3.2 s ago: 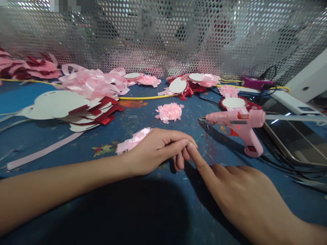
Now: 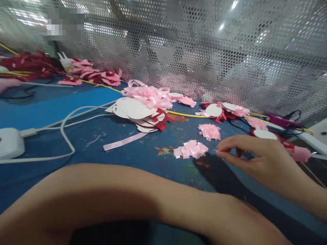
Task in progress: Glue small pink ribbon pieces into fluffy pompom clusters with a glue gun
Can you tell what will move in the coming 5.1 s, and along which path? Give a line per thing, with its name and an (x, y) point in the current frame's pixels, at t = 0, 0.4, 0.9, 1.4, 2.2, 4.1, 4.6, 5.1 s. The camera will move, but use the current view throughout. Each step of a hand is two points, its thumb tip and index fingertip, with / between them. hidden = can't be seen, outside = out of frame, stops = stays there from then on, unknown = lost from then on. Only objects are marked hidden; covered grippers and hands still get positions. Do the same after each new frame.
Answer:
pink hot glue gun: (299, 155) (299, 155) (299, 155) (299, 155) (299, 155) hidden hidden (304, 191)
small pink ribbon piece: (217, 152) (230, 159) (244, 160) (257, 161) (250, 155) (245, 151) stops
left hand: outside outside (288, 215)/(280, 213) (265, 170)/(253, 156) (257, 159)/(247, 150) (249, 152)/(243, 152) stops
right hand: (220, 153)/(220, 155) (232, 160)/(228, 154) (265, 173)/(265, 173) (259, 166)/(256, 164) (291, 181)/(308, 185) unknown

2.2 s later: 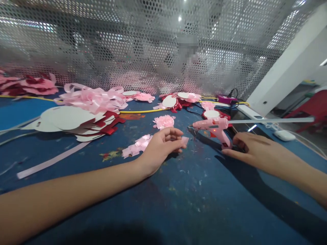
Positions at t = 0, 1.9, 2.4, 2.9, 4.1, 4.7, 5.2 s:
pink hot glue gun: (215, 127) hidden hidden (219, 158) (217, 127) stops
small pink ribbon piece: (184, 141) (181, 138) (181, 138) (181, 138) (193, 153) (200, 169) (204, 165)
left hand: (188, 142)/(184, 136) (183, 138)/(181, 139) (183, 138)/(181, 139) (183, 138)/(181, 139) (196, 154)/(190, 154) (205, 167)/(197, 166) (200, 170)/(204, 171)

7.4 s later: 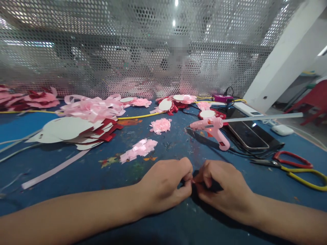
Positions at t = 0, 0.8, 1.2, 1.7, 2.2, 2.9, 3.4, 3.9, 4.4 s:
small pink ribbon piece: (193, 181) (192, 176) (192, 173) (173, 144) (159, 122) hidden hidden hidden hidden
left hand: (186, 182)/(185, 182) (196, 192)/(187, 199) (190, 180)/(196, 176) (193, 172)/(195, 172) (158, 120)/(160, 126) (159, 136)/(157, 122) (161, 134)/(157, 119) (158, 130)/(157, 121) (160, 135)/(156, 120)
right hand: (202, 180)/(209, 188) (198, 186)/(203, 195) (198, 171)/(200, 178) (196, 172)/(206, 177) (200, 176)/(210, 182) (200, 176)/(209, 182) (199, 177)/(208, 183) (198, 177)/(203, 185) (198, 177)/(202, 186)

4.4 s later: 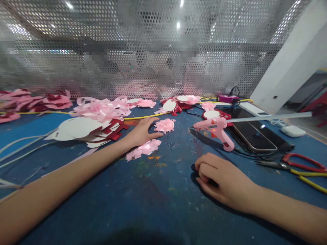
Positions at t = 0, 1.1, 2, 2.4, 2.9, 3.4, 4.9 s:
red and yellow handled scissors: (291, 167) (291, 167) (291, 167) (291, 167) (291, 167) (291, 167) (297, 186)
small pink ribbon piece: hidden hidden (153, 136) (154, 133) (182, 145) (199, 176) (187, 158)
left hand: (164, 134)/(160, 120) (150, 144)/(152, 138) (153, 135)/(155, 134) (152, 134)/(154, 130) (182, 148)/(178, 137) (200, 179)/(195, 160) (193, 161)/(182, 148)
right hand: (201, 176)/(205, 185) (201, 177)/(201, 182) (201, 177)/(200, 182) (201, 178)/(201, 183) (203, 173)/(204, 171) (202, 180)/(201, 185) (277, 194)/(285, 183)

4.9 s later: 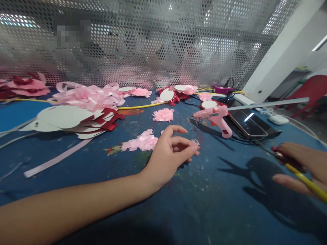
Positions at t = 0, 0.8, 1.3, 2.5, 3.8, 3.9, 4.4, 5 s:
red and yellow handled scissors: (286, 162) (226, 164) (226, 164) (229, 156) (231, 151) (236, 149) (234, 153) (244, 157)
small pink ribbon piece: (195, 143) (196, 148) (194, 148) (201, 139) (211, 199) (211, 199) (211, 199) hidden
left hand: (200, 145)/(186, 135) (201, 152)/(183, 140) (198, 153)/(182, 140) (203, 163)/(202, 152) (202, 153)/(199, 158) (201, 153)/(197, 157) (198, 148)/(198, 149) outside
right hand: (271, 170)/(274, 162) (207, 185)/(228, 171) (208, 174)/(232, 172) (217, 158)/(235, 163) (229, 150)/(242, 148) (236, 147)/(250, 148) (242, 157)/(236, 150) (288, 173)/(276, 168)

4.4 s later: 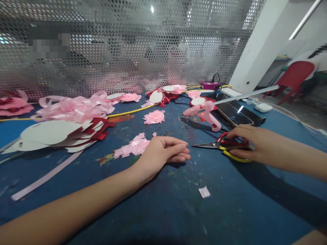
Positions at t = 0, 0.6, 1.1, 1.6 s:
red and yellow handled scissors: (224, 146) (232, 148) stops
left hand: (188, 146)/(188, 147) (302, 233)/(296, 232) outside (231, 189)/(228, 174)
right hand: (231, 148)/(226, 143) (269, 157)/(259, 154) (222, 161)/(201, 150) (220, 201)/(195, 183)

